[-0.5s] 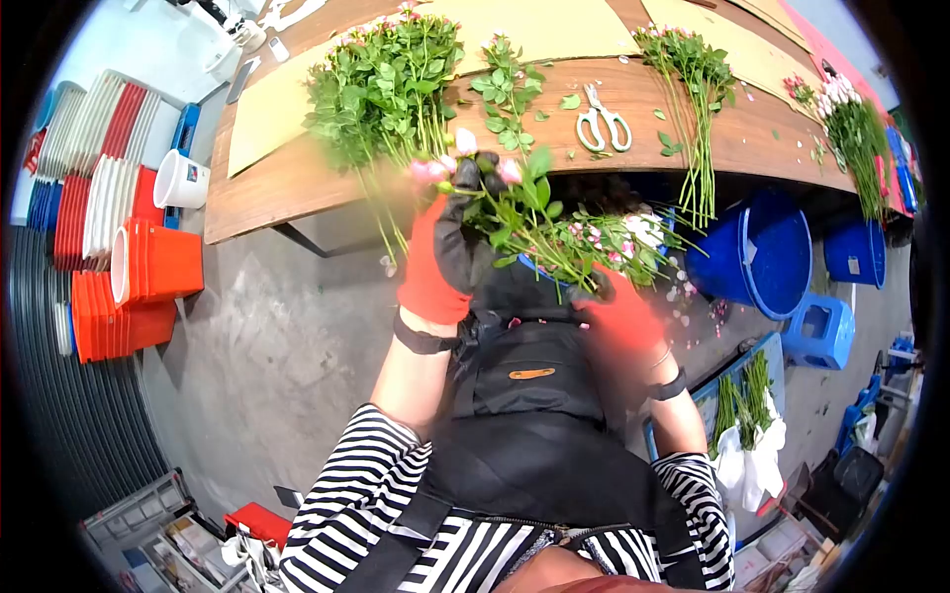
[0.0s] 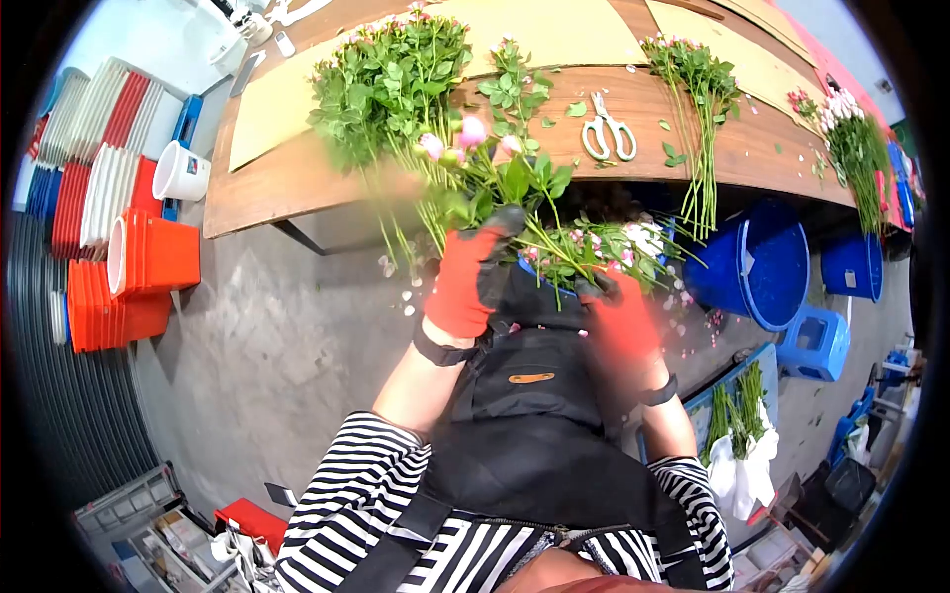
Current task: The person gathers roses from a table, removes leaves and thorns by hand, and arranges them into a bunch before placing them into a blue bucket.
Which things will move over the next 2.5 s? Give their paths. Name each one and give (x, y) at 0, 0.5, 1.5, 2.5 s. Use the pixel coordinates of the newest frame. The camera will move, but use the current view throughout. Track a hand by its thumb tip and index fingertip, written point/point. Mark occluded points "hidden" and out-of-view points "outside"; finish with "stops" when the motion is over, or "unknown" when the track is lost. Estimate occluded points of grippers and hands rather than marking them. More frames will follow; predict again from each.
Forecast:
pink spray rose stems with leaves: (508, 193) (503, 213) (522, 228) (496, 122)
left hand: (494, 222)/(504, 196) (517, 247)/(505, 205) (546, 260)/(527, 213) (457, 154)/(456, 132)
right hand: (582, 304)/(592, 274) (566, 312)/(578, 274) (594, 253)/(614, 199) (572, 279)/(572, 243)

